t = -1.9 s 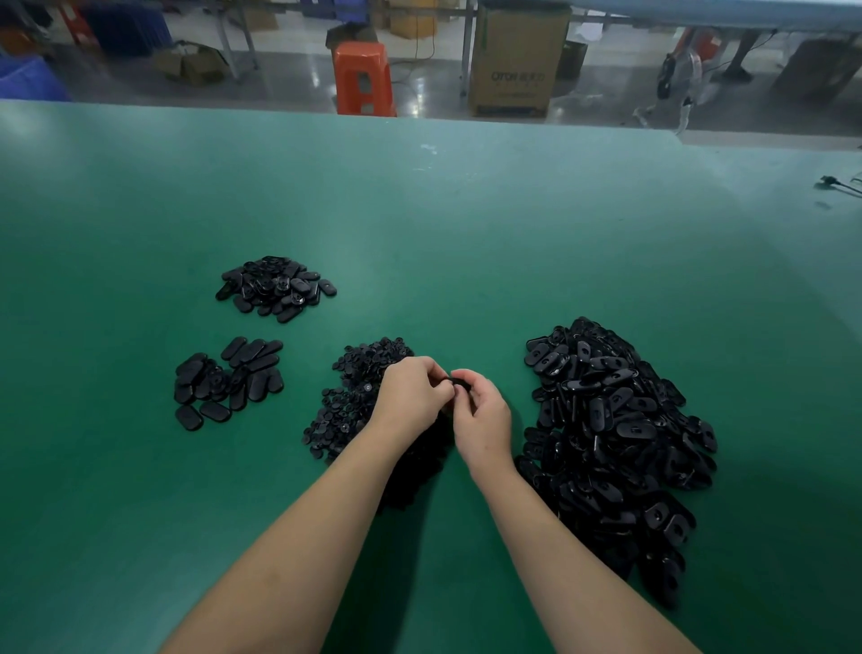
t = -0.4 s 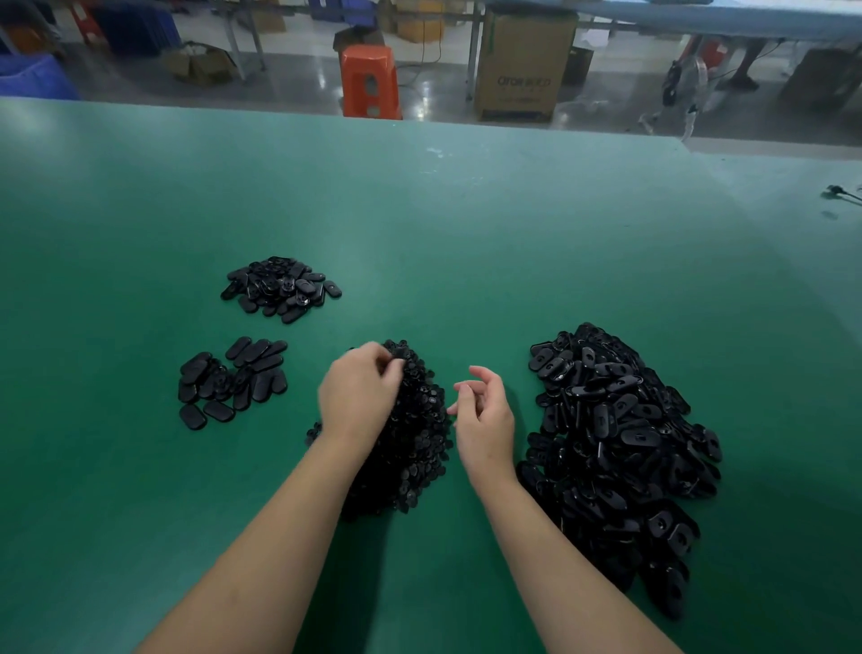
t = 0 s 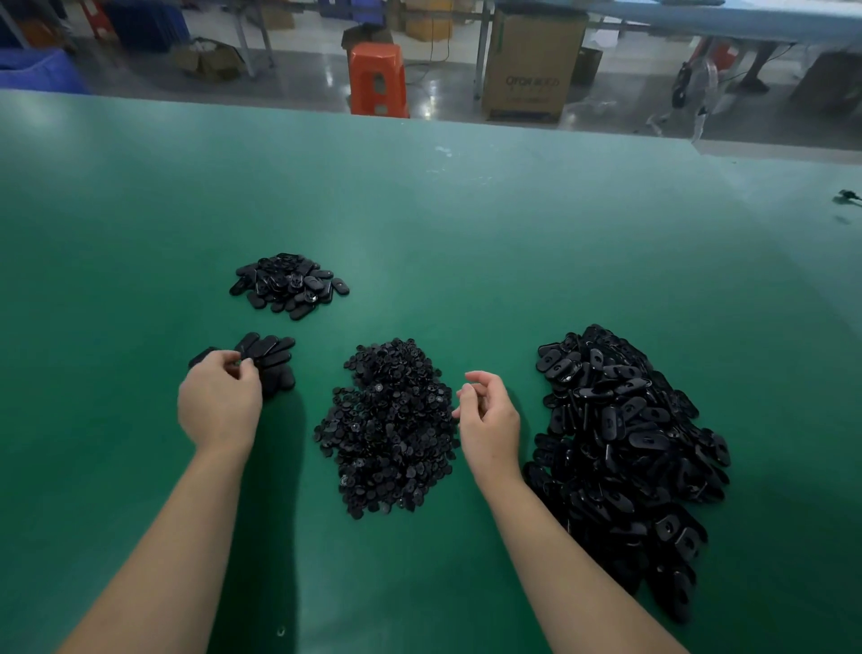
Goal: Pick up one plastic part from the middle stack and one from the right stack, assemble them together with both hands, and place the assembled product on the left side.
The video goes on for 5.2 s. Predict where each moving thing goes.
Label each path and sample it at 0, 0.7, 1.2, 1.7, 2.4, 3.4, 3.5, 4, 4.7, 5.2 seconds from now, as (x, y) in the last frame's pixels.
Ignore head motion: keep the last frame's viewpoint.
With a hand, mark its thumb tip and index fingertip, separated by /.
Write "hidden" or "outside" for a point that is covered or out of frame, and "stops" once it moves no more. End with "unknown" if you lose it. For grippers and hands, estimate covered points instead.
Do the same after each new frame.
black oval plastic shell: hidden hidden hidden hidden hidden (496, 348) (483, 362) (479, 380) stops
left hand: (241, 361)/(236, 358) (308, 380)/(316, 373) (317, 381)/(311, 363) (316, 380)/(317, 373) (315, 382)/(320, 381) (326, 386)/(323, 381) (331, 391)/(326, 380) (334, 402)/(335, 393) (338, 390)/(336, 393) (397, 365)/(403, 359)
right hand: (466, 387)/(463, 381) (463, 392)/(458, 386) (462, 397)/(454, 389) (511, 369)/(505, 369) (555, 366)/(563, 358) (498, 348)/(496, 343) (485, 359)/(485, 353) (487, 378)/(481, 375) (489, 378)/(481, 379) (486, 384)/(476, 372)

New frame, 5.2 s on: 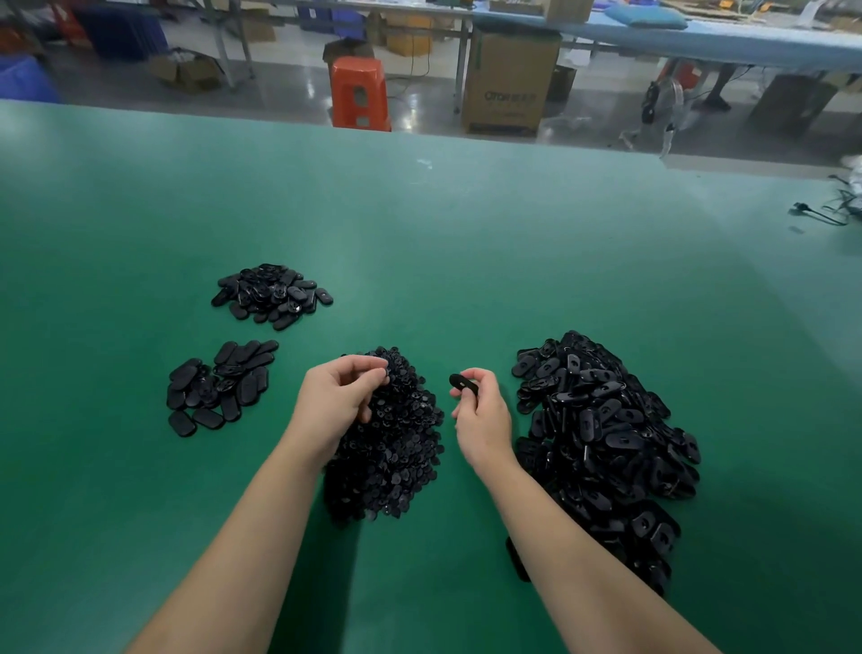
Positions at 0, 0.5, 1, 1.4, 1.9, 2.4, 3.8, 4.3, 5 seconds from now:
small black plastic insert: (387, 373) (393, 381) (395, 378) (429, 380) (455, 378) hidden hidden hidden hidden
left hand: (381, 373)/(387, 367) (387, 382)/(404, 366) (387, 377)/(389, 374) (423, 382)/(426, 382) (447, 377)/(453, 377) (456, 378)/(462, 379) (450, 385)/(453, 386) (454, 385)/(453, 386) (448, 379)/(454, 382)

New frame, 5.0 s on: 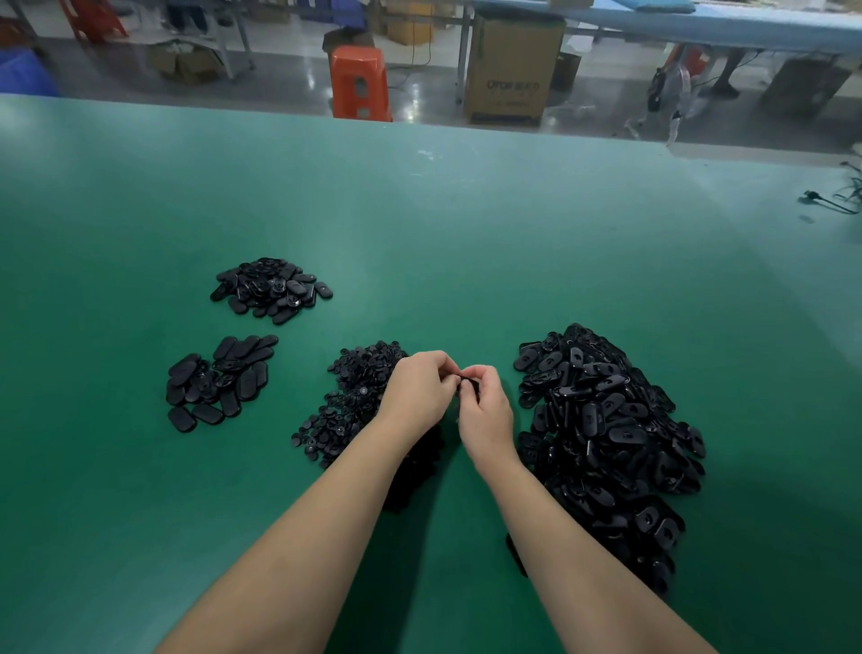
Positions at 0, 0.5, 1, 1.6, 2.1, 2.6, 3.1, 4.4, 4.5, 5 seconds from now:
black oval plastic shell: (465, 379) (457, 382) (265, 354) hidden hidden hidden hidden hidden hidden hidden
black oval plastic shell: hidden hidden hidden hidden hidden hidden (492, 353) (462, 375) stops
left hand: (448, 374)/(455, 376) (449, 377)/(450, 377) (264, 361)/(263, 358) (309, 384)/(315, 378) (336, 390)/(332, 389) (337, 397)/(337, 392) (332, 394)/(333, 395) (334, 363)/(344, 368) (337, 356)/(345, 362) (403, 373)/(405, 358)
right hand: (466, 381)/(460, 378) (472, 382)/(459, 373) (461, 384)/(452, 381) (459, 386)/(449, 382) (530, 379)/(517, 362) (564, 384)/(553, 379) (494, 343)/(493, 341) (473, 376)/(469, 373) (474, 376)/(470, 372) (471, 376)/(468, 360)

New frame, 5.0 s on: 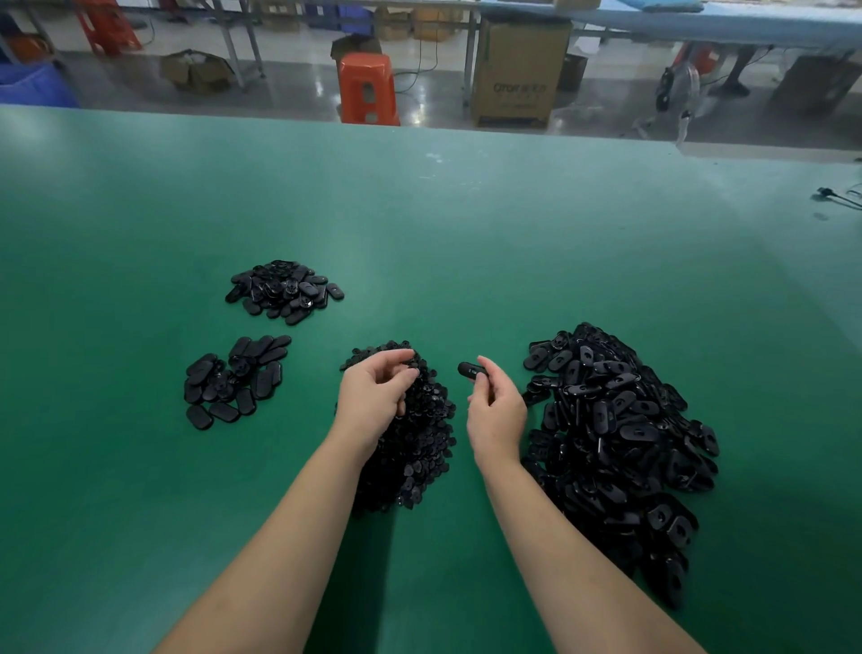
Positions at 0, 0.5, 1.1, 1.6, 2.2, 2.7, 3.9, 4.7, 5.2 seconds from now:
black oval plastic shell: (471, 371) (492, 369) (480, 371) (475, 372) (471, 372) (478, 372) (477, 377) (324, 356) (283, 363)
small black plastic insert: (414, 367) (436, 371) (441, 371) (468, 370) hidden hidden hidden hidden hidden
left hand: (414, 372)/(416, 357) (431, 370)/(439, 356) (436, 373)/(439, 372) (461, 369)/(465, 372) (465, 370)/(463, 362) (466, 371)/(468, 370) (456, 374)/(464, 380) (321, 358)/(320, 360) (277, 372)/(273, 361)
right hand: (482, 375)/(478, 359) (481, 372)/(487, 364) (476, 373)/(473, 378) (484, 379)/(468, 370) (486, 381)/(468, 373) (480, 377)/(471, 367) (476, 378)/(471, 373) stops

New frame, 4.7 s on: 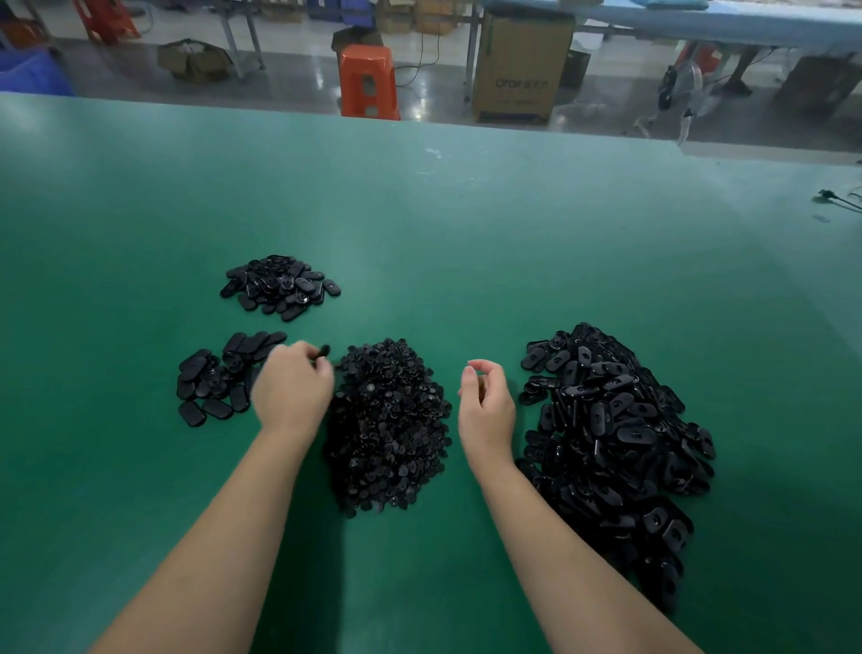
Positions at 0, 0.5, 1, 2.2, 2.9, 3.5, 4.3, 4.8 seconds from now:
black oval plastic shell: (319, 353) (277, 360) stops
black oval plastic shell: hidden hidden hidden hidden (466, 365) (455, 384) stops
left hand: (316, 355)/(315, 358) (271, 369)/(268, 357) (317, 380)/(323, 375) (343, 387)/(340, 383) (349, 390)/(345, 388) (346, 388)/(345, 394) (329, 396)/(342, 387) (350, 400)/(349, 403)
right hand: (470, 369)/(466, 370) (466, 371)/(463, 372) (462, 374)/(456, 379) (547, 372)/(544, 368) (473, 367)/(468, 367) (463, 386)/(464, 370) (453, 391)/(455, 377) (454, 385)/(466, 368)

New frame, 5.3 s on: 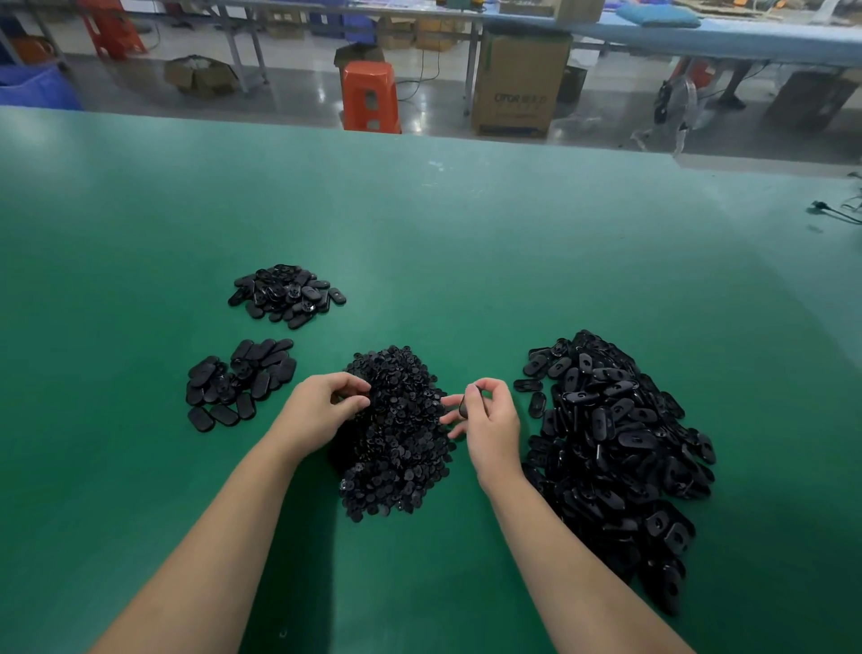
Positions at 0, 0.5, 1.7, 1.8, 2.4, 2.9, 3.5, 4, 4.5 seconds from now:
black oval plastic shell: (467, 405) (464, 403) (456, 389) (458, 390) (457, 388) (460, 392) stops
small black plastic insert: (369, 396) (393, 373) (448, 387) (450, 387) hidden hidden hidden hidden hidden
left hand: (367, 401)/(372, 395) (388, 374)/(399, 372) (437, 386)/(445, 387) (440, 388)/(449, 387) (448, 388)/(443, 384) (451, 392)/(447, 388) (452, 390)/(448, 392) (450, 392)/(446, 394) (446, 396)/(447, 400)
right hand: (472, 389)/(469, 390) (468, 390)/(457, 387) (464, 394)/(456, 389) (463, 392)/(457, 388) (463, 395)/(457, 388) (459, 395)/(455, 387) stops

